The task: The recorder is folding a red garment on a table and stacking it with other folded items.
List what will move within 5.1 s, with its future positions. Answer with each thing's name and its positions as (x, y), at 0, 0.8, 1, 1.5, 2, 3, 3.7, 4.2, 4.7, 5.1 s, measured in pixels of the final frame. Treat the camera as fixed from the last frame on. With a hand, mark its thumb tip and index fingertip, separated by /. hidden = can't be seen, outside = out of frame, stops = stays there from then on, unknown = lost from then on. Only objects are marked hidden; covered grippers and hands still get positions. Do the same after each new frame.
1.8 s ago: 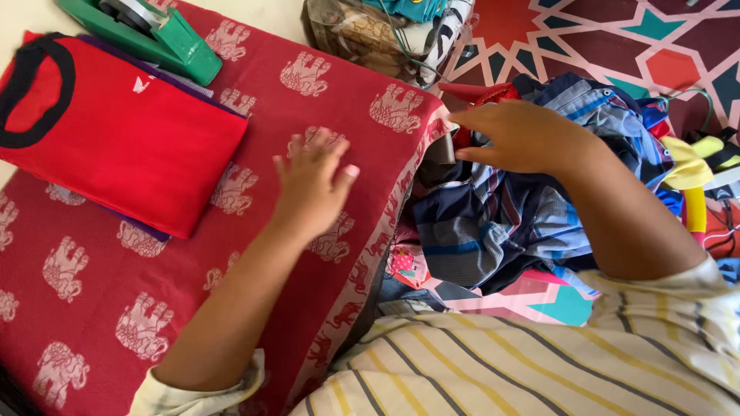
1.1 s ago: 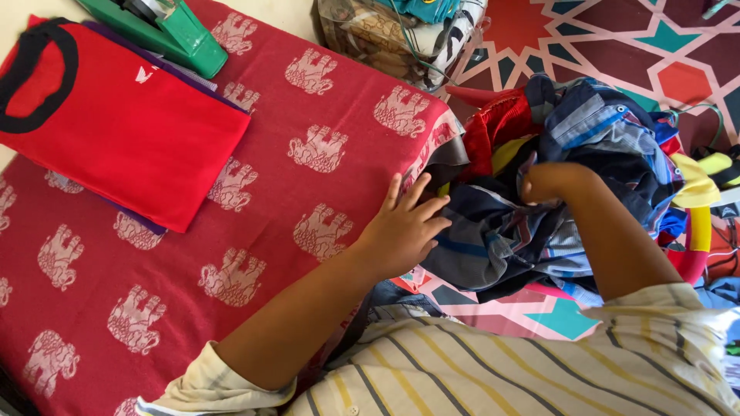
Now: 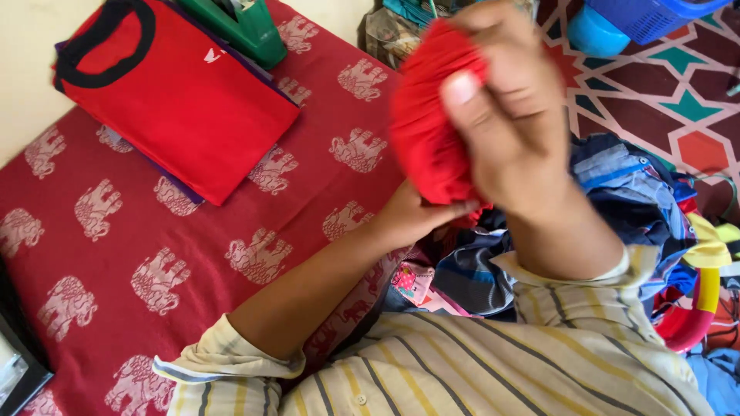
red shorts: (430, 116) (78, 180) (42, 241) (85, 254) (114, 247) (97, 240) (53, 225) (30, 204) (59, 220) (64, 234)
left hand: (476, 207)/(478, 180) (87, 177)/(79, 104) outside (55, 355)/(89, 313) (52, 343)/(3, 307) (3, 323)/outside outside outside (82, 274)/(40, 247) outside
right hand: (454, 79)/(431, 75) (355, 183)/(319, 137) (288, 129)/(244, 97) (109, 141)/(106, 140) (206, 185)/(153, 162) (195, 256)/(177, 213) (121, 61)/(116, 30) (69, 279)/(63, 241) (36, 285)/(20, 282) (130, 88)/(83, 92)

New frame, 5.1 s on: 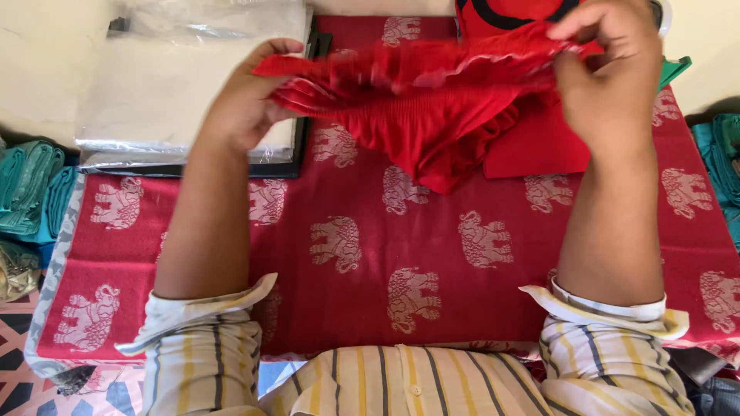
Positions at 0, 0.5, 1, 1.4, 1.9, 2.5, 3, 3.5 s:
red shorts: (428, 110) (415, 123) (427, 99) (338, 119) (330, 117) (337, 147) (341, 140) (356, 137)
left hand: (302, 69)/(298, 51) (249, 112)/(263, 131) (410, 183)/(407, 137) (210, 58)/(206, 39) outside outside (106, 1)/(119, 13) (131, 23)/(146, 41)
right hand: (572, 54)/(557, 35) (558, 88)/(527, 98) (421, 161)/(397, 115) (441, 141)/(421, 83) (496, 81)/(492, 70) (502, 122)/(535, 132) (509, 145)/(564, 129) (577, 93)/(572, 80)

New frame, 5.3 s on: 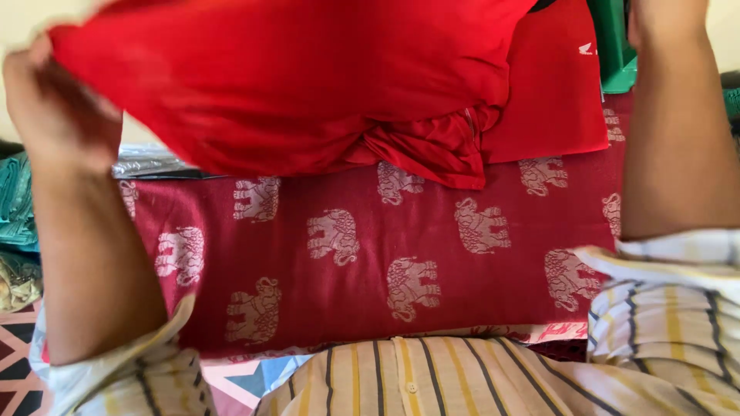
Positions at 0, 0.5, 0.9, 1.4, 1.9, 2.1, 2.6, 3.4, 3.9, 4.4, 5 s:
red shorts: (324, 81) (366, 152) (360, 187) (366, 198) (369, 211) (367, 211) (362, 215) (368, 207) (366, 171) (361, 165) (360, 153)
left hand: (48, 44)/(75, 27) (173, 219)/(186, 213) (181, 183)/(190, 182) (161, 206)/(178, 196) (173, 244)/(193, 238) (204, 191)/(208, 190) (156, 235)/(160, 225) (254, 186)/(253, 183) (133, 82)/(109, 47) (195, 82)/(168, 68) (177, 82)/(163, 60)
right hand: outside (582, 166)/(573, 159) (536, 148)/(525, 145) (601, 135)/(610, 139) (571, 189)/(559, 192) (509, 159)/(508, 146) (559, 186)/(555, 190) (460, 91)/(459, 93) unknown

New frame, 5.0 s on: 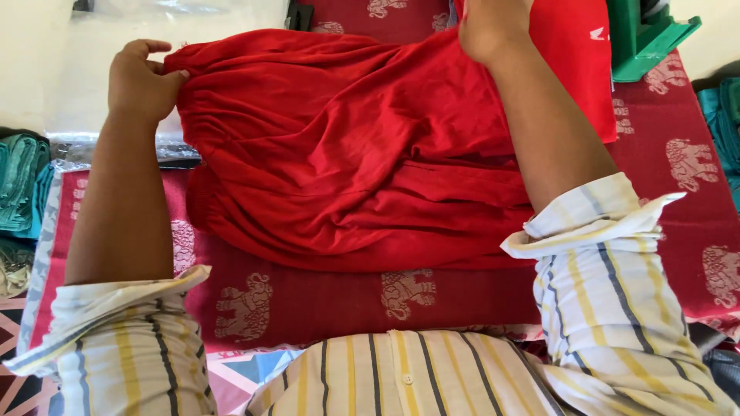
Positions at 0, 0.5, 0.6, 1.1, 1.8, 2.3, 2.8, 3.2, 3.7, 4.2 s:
red shorts: (364, 150) (366, 139) (367, 145) (381, 143) (377, 130) (376, 130) (376, 134) (369, 138) (360, 147) (362, 147)
left hand: (183, 74)/(169, 51) (197, 55)/(156, 12) (206, 71)/(160, 26) (214, 102)/(198, 131) (228, 135)/(196, 137) (193, 134)/(179, 115) (198, 115)/(220, 122) (198, 118)/(192, 134) (191, 115)/(186, 112) (190, 113)/(192, 102)

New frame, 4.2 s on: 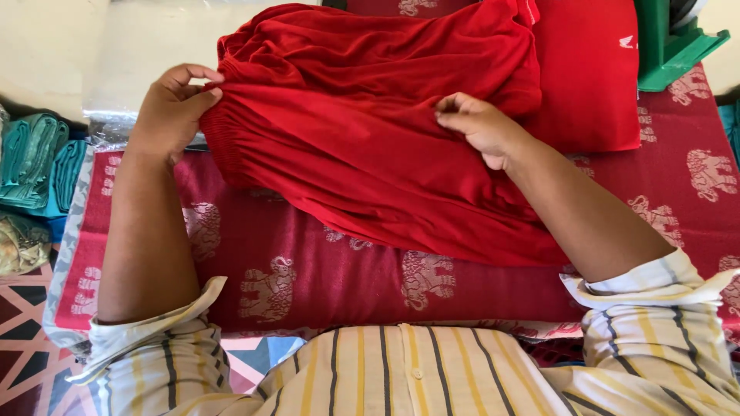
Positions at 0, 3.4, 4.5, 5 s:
red shorts: (387, 133) (411, 97) (391, 179) (391, 169)
left hand: (220, 90)/(223, 79) (139, 146)/(144, 116) (250, 117)/(218, 124) (219, 118)/(224, 115)
right hand: (437, 117)/(438, 110) (650, 158)/(626, 134) (476, 125)/(473, 79) (541, 52)/(536, 47)

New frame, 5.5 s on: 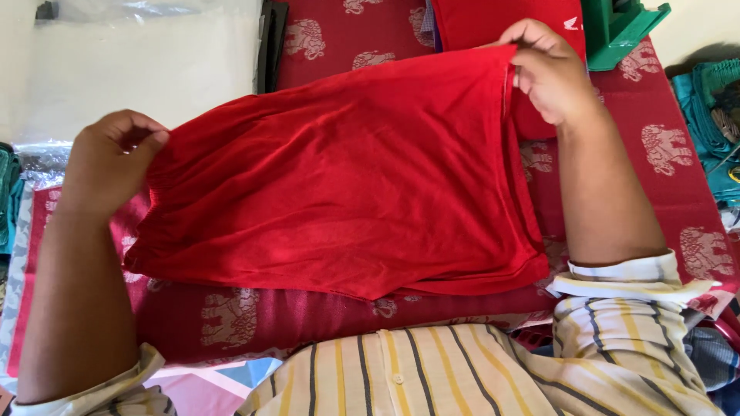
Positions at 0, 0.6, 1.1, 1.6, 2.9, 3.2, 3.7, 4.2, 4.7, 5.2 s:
red shorts: (347, 185) (347, 201) (344, 189) (352, 184) (352, 184) (352, 184) (358, 164) (366, 165) stops
left hand: (161, 137)/(166, 138) (196, 159)/(190, 158) (162, 124)/(161, 130) (176, 158)/(171, 143) (203, 180)/(181, 134) (258, 263)/(262, 219) (213, 251)/(222, 221) (199, 243)/(204, 231) (393, 284)/(408, 246) (428, 263)/(445, 245)
right hand: (510, 59)/(503, 48) (468, 72)/(477, 49) (496, 46)/(507, 43) (486, 117)/(495, 112) (486, 105)/(510, 56) (499, 179)/(510, 118) (525, 235)/(508, 217) (556, 255)/(538, 238) (532, 259)/(520, 242) (527, 206)/(526, 207)

